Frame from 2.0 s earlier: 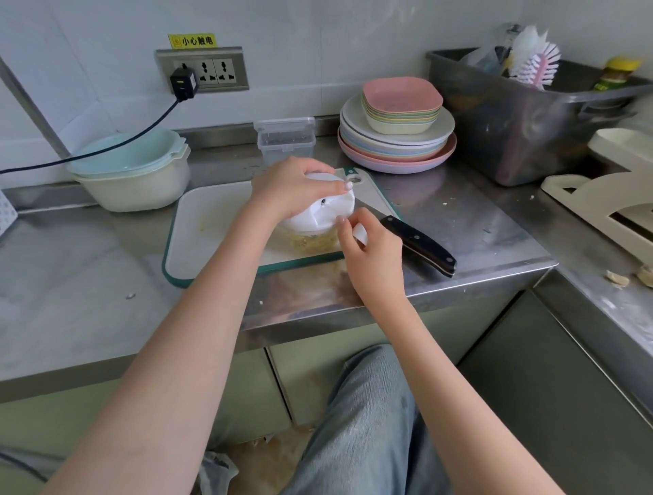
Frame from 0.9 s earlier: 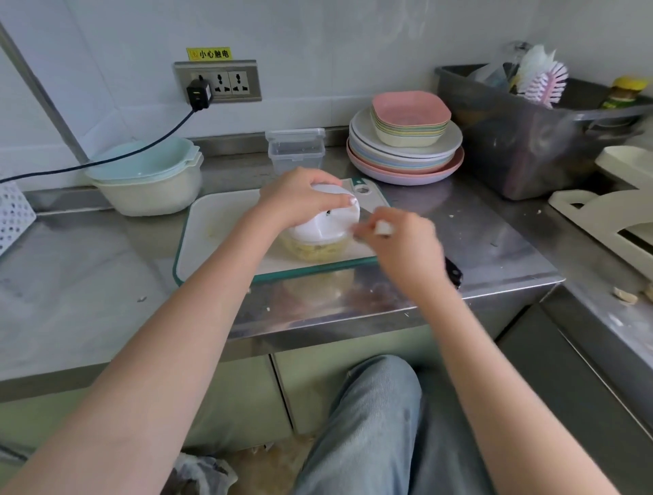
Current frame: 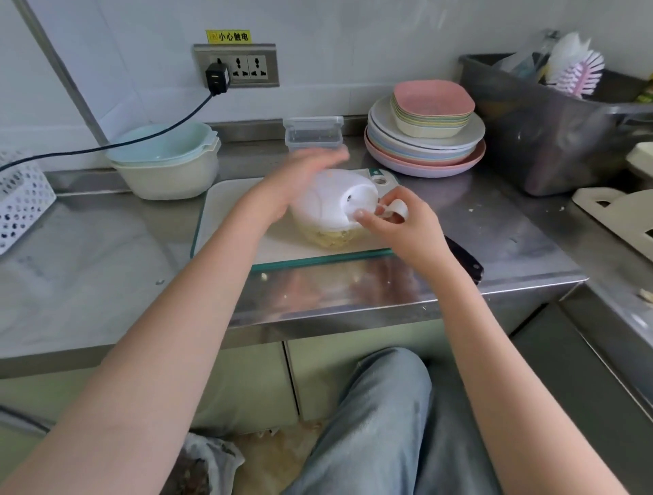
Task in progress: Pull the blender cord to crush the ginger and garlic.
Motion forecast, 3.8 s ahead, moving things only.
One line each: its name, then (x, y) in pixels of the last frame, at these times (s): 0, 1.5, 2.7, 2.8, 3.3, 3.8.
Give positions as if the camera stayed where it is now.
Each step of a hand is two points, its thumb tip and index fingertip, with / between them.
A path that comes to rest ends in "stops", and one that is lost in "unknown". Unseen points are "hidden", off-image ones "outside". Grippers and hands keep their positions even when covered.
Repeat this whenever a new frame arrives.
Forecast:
clear chopper bowl: (332, 234) (312, 209) (349, 10) (351, 15) (346, 41) (344, 69)
white chopper lid with pull cord: (334, 200) (314, 170) outside outside outside outside
chopper blade with white shaft: hidden hidden (335, 13) (337, 15) (338, 45) (340, 81)
left hand: (352, 161)/(351, 163) (304, 135)/(307, 129) outside/(332, 0) outside/(334, 5) outside/(341, 48) outside/(332, 101)
right hand: (352, 210)/(378, 214) (342, 192)/(356, 181) outside outside (422, 5)/outside (402, 56)/(384, 57)

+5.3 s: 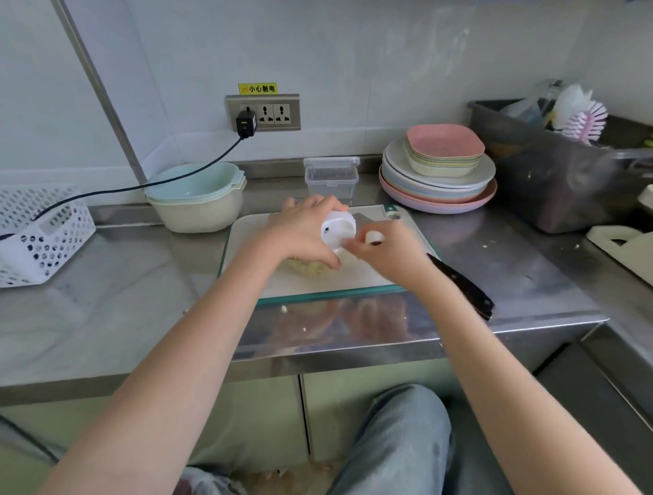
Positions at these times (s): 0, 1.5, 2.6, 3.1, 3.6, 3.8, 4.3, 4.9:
right hand: (340, 239)/(359, 255) (399, 202)/(403, 223) (415, 190)/(436, 220) (460, 187)/(474, 222) (425, 198)/(434, 227) (349, 239)/(364, 258) (355, 244)/(379, 265) (425, 228)/(447, 250)

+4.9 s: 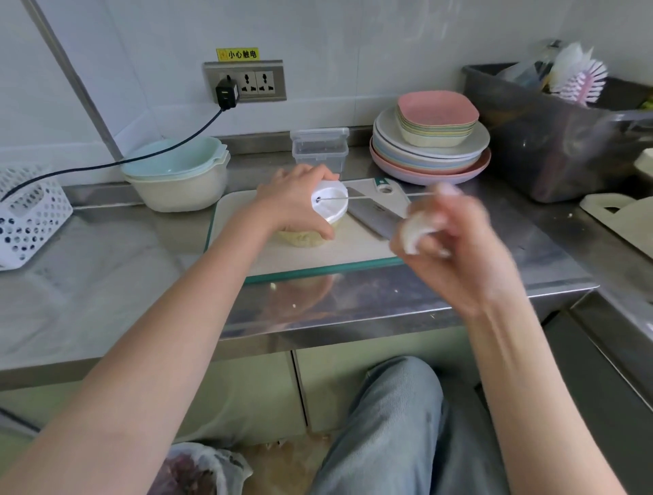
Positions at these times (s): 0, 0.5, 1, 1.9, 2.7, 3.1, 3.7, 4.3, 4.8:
clear chopper bowl: (302, 237) (303, 236) (303, 237) (306, 237) (309, 235) (309, 235) (313, 233) (317, 236) (318, 238)
left hand: (333, 237)/(333, 181) (334, 235)/(334, 178) (334, 235)/(335, 179) (338, 236)/(339, 179) (339, 233)/(338, 178) (339, 233)/(338, 178) (342, 230)/(343, 177) (345, 236)/(347, 180) (346, 238)/(350, 181)
right hand: (414, 194)/(438, 217) (367, 217)/(375, 231) (344, 224)/(352, 238) (352, 227)/(364, 243) (348, 224)/(361, 244) (349, 227)/(357, 243) (354, 271)/(398, 288) (359, 216)/(376, 232) (361, 218)/(370, 229)

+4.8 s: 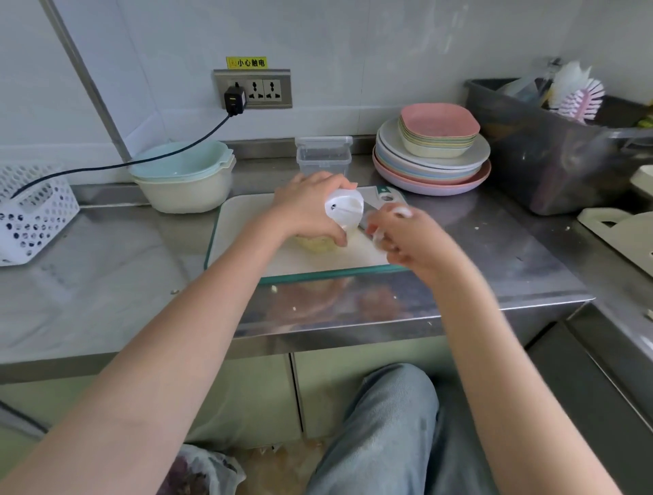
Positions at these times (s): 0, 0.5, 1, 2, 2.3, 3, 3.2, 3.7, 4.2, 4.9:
clear chopper bowl: (319, 243) (319, 242) (319, 242) (319, 241) (319, 240) (319, 241) (316, 236) (298, 232) (280, 212) (246, 238)
white chopper lid with pull cord: (333, 206) (333, 204) (332, 206) (334, 206) (334, 205) (332, 206) (328, 200) (302, 205) (283, 185) (247, 210)
clear food storage container with hinged lid: (323, 156) (323, 156) (323, 156) (323, 156) (323, 156) (323, 156) (323, 156) (323, 156) (321, 154) (318, 193)
left hand: (347, 243)/(352, 188) (347, 240)/(351, 187) (346, 241)/(350, 187) (346, 242)/(353, 186) (347, 243)/(353, 185) (351, 244)/(353, 184) (352, 231)/(341, 178) (341, 213)/(329, 182) (314, 182)/(297, 162) (291, 214)/(276, 182)
right hand: (363, 224)/(370, 235) (341, 218)/(343, 228) (346, 228)/(353, 243) (340, 267)/(353, 285) (376, 243)/(387, 257) (371, 231)/(348, 210) (380, 223)/(353, 184) (355, 197)/(326, 194) (336, 173)/(331, 153) (329, 208)/(325, 205)

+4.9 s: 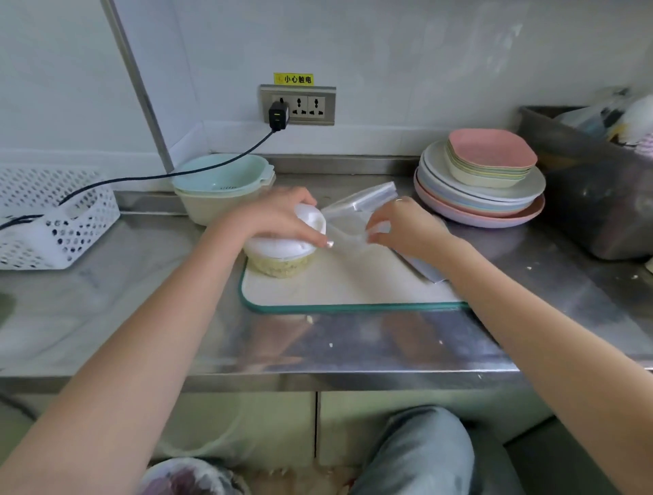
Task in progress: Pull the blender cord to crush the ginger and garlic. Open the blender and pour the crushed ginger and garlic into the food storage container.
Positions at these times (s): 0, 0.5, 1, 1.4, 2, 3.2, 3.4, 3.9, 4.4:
clear chopper bowl: (282, 261) (286, 275) (296, 270) (299, 267) (271, 230) (221, 224) (230, 226) (227, 230) (223, 228)
white chopper lid with pull cord: (286, 233) (287, 237) (295, 235) (297, 234) (269, 191) (300, 265) (295, 263) (298, 269) (298, 269)
clear food storage container with hinged lid: (359, 218) (351, 207) (370, 211) (358, 219) stops
chopper blade with white shaft: hidden hidden hidden hidden hidden (220, 232) (228, 234) (228, 231) (218, 203)
left hand: (332, 240)/(317, 205) (299, 255)/(262, 177) (296, 280)/(263, 197) (299, 279)/(263, 214) (223, 185)/(276, 193) (171, 211)/(229, 200) (174, 209)/(242, 204) (172, 207)/(244, 205) (160, 213)/(236, 207)
right hand: (369, 235)/(365, 231) (343, 217)/(353, 211) (348, 197)/(342, 209) (298, 208)/(296, 184) (223, 190)/(237, 154) (286, 295)/(334, 248) (282, 285)/(310, 238) (227, 213)/(223, 213) (226, 192)/(228, 192)

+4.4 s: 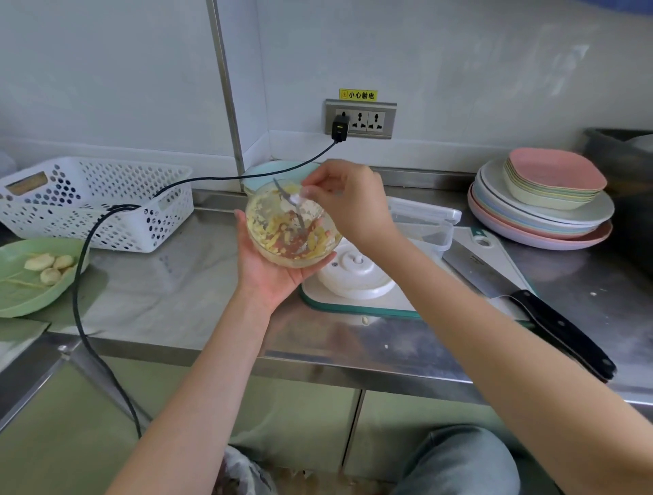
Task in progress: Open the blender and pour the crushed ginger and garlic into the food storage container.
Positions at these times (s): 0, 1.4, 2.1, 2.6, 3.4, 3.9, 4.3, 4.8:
clear chopper bowl: (293, 227) (291, 224) (334, 210) (384, 181) (388, 182) (360, 209) (352, 202) (341, 200)
chopper blade with white shaft: (296, 203) (505, 235) (487, 238) stops
left hand: (244, 209)/(304, 209) (253, 205)/(301, 204) (304, 181)/(327, 192) (361, 146)/(379, 161) (364, 157)/(386, 162) (324, 177)/(358, 195) (318, 183)/(346, 191) (303, 183)/(334, 186)
right hand: (304, 194)/(305, 194) (520, 224)/(513, 221) (436, 232)/(432, 209) (414, 250)/(414, 214) (476, 156)/(469, 137) (388, 146)/(371, 130) (447, 175)/(432, 168) (394, 269)/(390, 266)

